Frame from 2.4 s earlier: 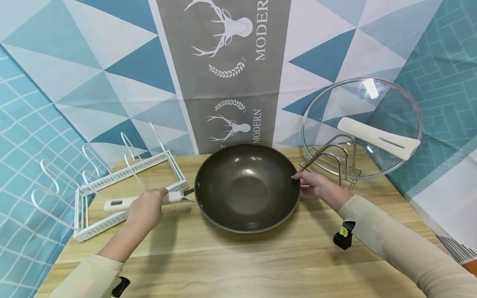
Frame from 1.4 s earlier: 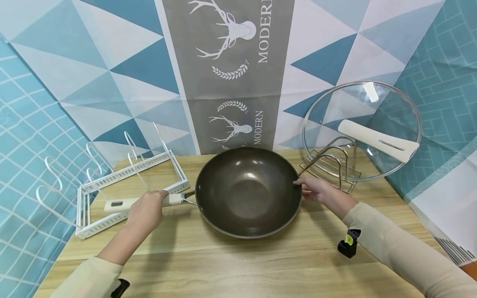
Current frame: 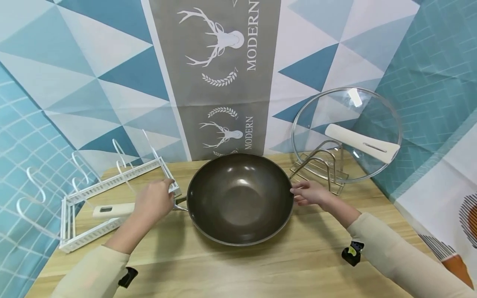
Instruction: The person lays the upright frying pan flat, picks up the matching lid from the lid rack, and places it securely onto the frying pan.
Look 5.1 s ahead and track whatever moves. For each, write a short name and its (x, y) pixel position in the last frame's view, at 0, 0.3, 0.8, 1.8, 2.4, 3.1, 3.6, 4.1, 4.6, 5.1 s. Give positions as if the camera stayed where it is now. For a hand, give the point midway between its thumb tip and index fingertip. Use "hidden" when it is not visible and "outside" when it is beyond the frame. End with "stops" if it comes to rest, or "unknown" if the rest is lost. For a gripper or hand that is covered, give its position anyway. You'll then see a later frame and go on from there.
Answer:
left hand: (165, 189) (187, 180) (216, 173) (270, 154) (293, 148) (318, 159) stops
right hand: (288, 191) (292, 196) (302, 196) (330, 145) (359, 132) (359, 136) (356, 137) (351, 145) stops

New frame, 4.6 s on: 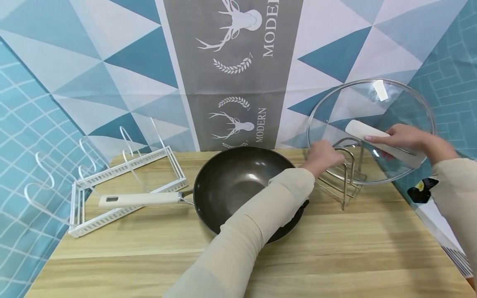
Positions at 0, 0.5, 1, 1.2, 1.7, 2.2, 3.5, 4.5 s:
glass lid with white handle: (371, 132) (378, 131) (376, 126) (377, 125) (380, 125) (383, 124) (389, 120) (400, 112)
left hand: (336, 161) (335, 162) (338, 163) (337, 163) (331, 165) (323, 168) (288, 180) (275, 176)
right hand: (375, 147) (377, 149) (374, 147) (373, 147) (375, 147) (377, 149) (383, 145) (392, 138)

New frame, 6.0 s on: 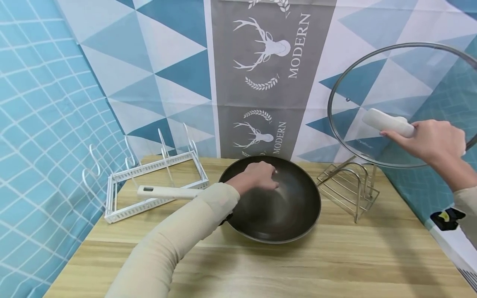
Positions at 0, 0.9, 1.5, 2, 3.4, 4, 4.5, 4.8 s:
glass lid with white handle: (407, 106) (401, 102) (388, 101) (374, 100) (347, 108) (338, 113) (333, 121) (328, 127)
left hand: (271, 182) (257, 178) (246, 178) (236, 176) (210, 179) (203, 183) (197, 190) (192, 194)
right hand: (400, 137) (393, 137) (378, 136) (365, 135) (351, 140) (346, 140) (340, 142) (337, 143)

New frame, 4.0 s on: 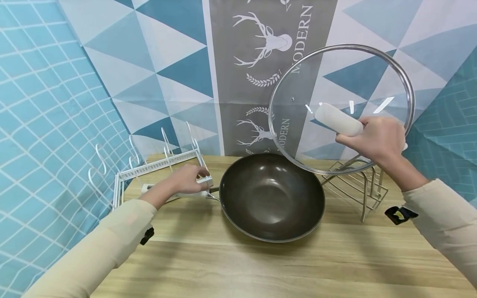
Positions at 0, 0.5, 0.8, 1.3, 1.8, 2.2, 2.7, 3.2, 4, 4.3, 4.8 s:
glass lid with white handle: (341, 109) (336, 117) (331, 123) (328, 130) (324, 137) (316, 144) (310, 150) (302, 156) (293, 161) (290, 161) (285, 161)
left hand: (204, 181) (199, 188) (194, 193) stops
right hand: (350, 137) (344, 139) (340, 140) (340, 144) (334, 147) (329, 150) (322, 152) (316, 155) (306, 156) (302, 155) (298, 155)

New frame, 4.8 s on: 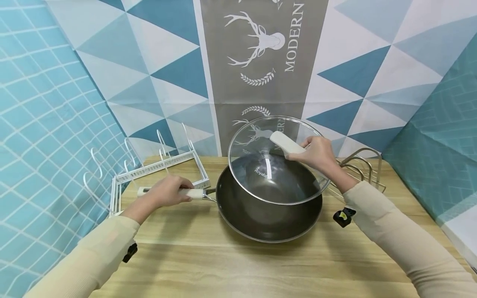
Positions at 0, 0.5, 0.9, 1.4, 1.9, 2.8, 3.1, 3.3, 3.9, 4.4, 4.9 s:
glass lid with white handle: (280, 161) (280, 162) (279, 165) (277, 170) (277, 173) (275, 178) (275, 180) (274, 181) (271, 184) (270, 187) (269, 188)
right hand: (293, 154) (292, 155) (292, 157) (289, 162) (288, 165) (286, 168) (285, 171) (284, 172) (281, 175) stops

